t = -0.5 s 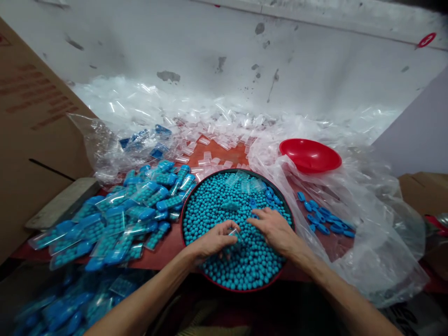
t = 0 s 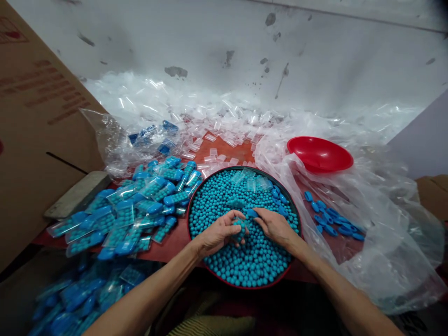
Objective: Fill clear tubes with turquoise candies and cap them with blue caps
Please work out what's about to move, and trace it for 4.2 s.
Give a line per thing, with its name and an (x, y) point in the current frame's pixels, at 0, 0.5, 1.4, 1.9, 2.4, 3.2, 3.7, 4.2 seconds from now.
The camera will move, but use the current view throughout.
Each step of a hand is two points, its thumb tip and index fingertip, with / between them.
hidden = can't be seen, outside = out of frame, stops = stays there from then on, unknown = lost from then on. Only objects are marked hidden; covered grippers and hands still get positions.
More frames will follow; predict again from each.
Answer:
clear tube of turquoise candies: (239, 230) (243, 231) (248, 226) (250, 226) (250, 227) (249, 228) (249, 236) hidden
blue cap: (252, 214) (252, 209) (255, 216) (255, 216) (256, 219) (254, 220) (249, 224) hidden
left hand: (243, 229)/(244, 221) (250, 226)/(249, 221) (256, 226)/(255, 216) (260, 228)/(256, 206) (261, 237)/(258, 211) (257, 227)/(256, 213) (258, 228)/(256, 225) (173, 189)/(169, 177)
right hand: (257, 217)/(253, 209) (255, 215)/(252, 215) (264, 219)/(255, 210) (264, 219)/(255, 213) (265, 225)/(254, 220) (255, 238)/(253, 209) (243, 252)/(248, 215) (237, 206)/(228, 193)

